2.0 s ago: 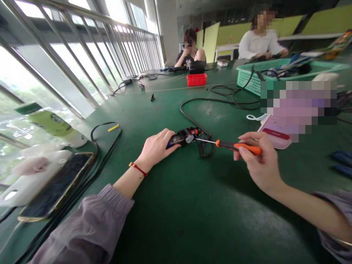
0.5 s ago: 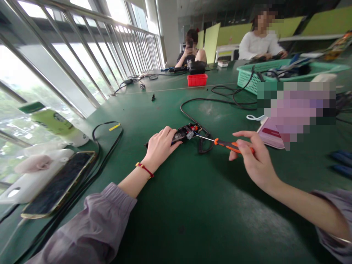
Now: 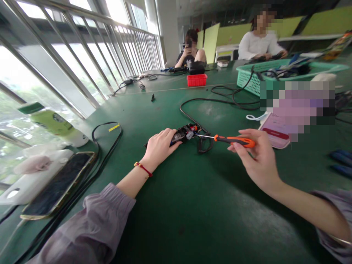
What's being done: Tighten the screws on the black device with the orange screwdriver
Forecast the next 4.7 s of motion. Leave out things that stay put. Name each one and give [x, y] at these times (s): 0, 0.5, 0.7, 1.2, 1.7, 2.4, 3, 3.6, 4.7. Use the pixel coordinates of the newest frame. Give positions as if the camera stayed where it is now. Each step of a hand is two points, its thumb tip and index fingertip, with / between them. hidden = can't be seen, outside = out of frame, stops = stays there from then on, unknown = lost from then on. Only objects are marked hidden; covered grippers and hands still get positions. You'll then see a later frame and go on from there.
orange and black screwdriver: [228, 140] [230, 140] [227, 149] [227, 148] [228, 146] [227, 145] [228, 145] [228, 142] [228, 145]
right hand: [235, 146]/[238, 135] [236, 147]/[242, 135] [234, 148]/[232, 141] [231, 150]/[233, 140] [232, 149]/[233, 139] stops

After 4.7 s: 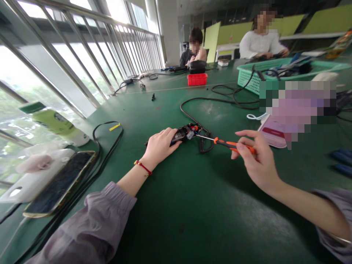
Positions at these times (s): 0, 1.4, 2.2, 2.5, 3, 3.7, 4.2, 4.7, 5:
orange and black screwdriver: [228, 144] [228, 145] [226, 146] [225, 150] [227, 150] [227, 150] [226, 144] [222, 151] [224, 148]
right hand: [236, 145]/[235, 136] [233, 148]/[233, 138] [231, 151]/[231, 143] [228, 153]/[222, 148] [234, 150]/[222, 147] [234, 150]/[222, 147] [232, 149]/[230, 134] [228, 159]/[228, 148] [231, 155]/[232, 142]

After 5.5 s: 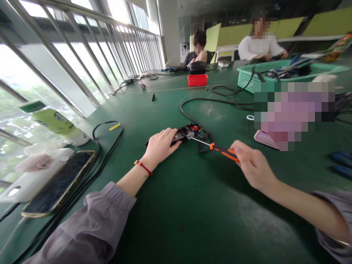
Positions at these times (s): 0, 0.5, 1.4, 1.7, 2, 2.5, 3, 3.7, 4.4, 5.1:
orange and black screwdriver: [222, 152] [222, 151] [226, 147] [225, 151] [226, 152] [227, 147] [227, 147] [228, 153] stops
right hand: [232, 149]/[233, 159] [225, 160]/[232, 157] [229, 153]/[232, 155] [227, 155]/[233, 162] [228, 156]/[234, 162] [230, 154]/[233, 156] [229, 155]/[233, 152] [229, 155]/[239, 166] [229, 157]/[236, 161] [228, 158]/[235, 163]

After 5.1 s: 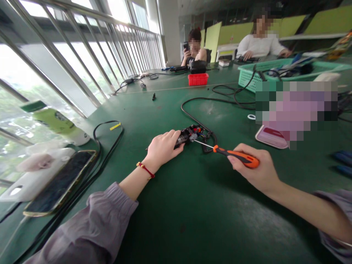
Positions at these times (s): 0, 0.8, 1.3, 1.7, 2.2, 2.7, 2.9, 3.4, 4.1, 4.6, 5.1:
right hand: [229, 158]/[236, 163] [226, 159]/[235, 167] [230, 156]/[235, 167] [228, 159]/[232, 165] [234, 157]/[238, 164] [232, 155]/[239, 167] [233, 156]/[237, 155] [231, 160]/[237, 160] [229, 159]/[235, 166] [230, 157]/[233, 163] [230, 157]/[233, 159]

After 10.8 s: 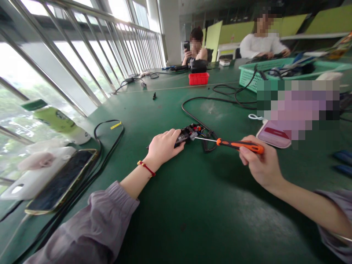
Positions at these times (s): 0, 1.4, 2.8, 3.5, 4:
right hand: [239, 147]/[239, 153] [239, 142]/[242, 150] [244, 139]/[245, 140] [240, 143]/[245, 146] [239, 145]/[244, 145]

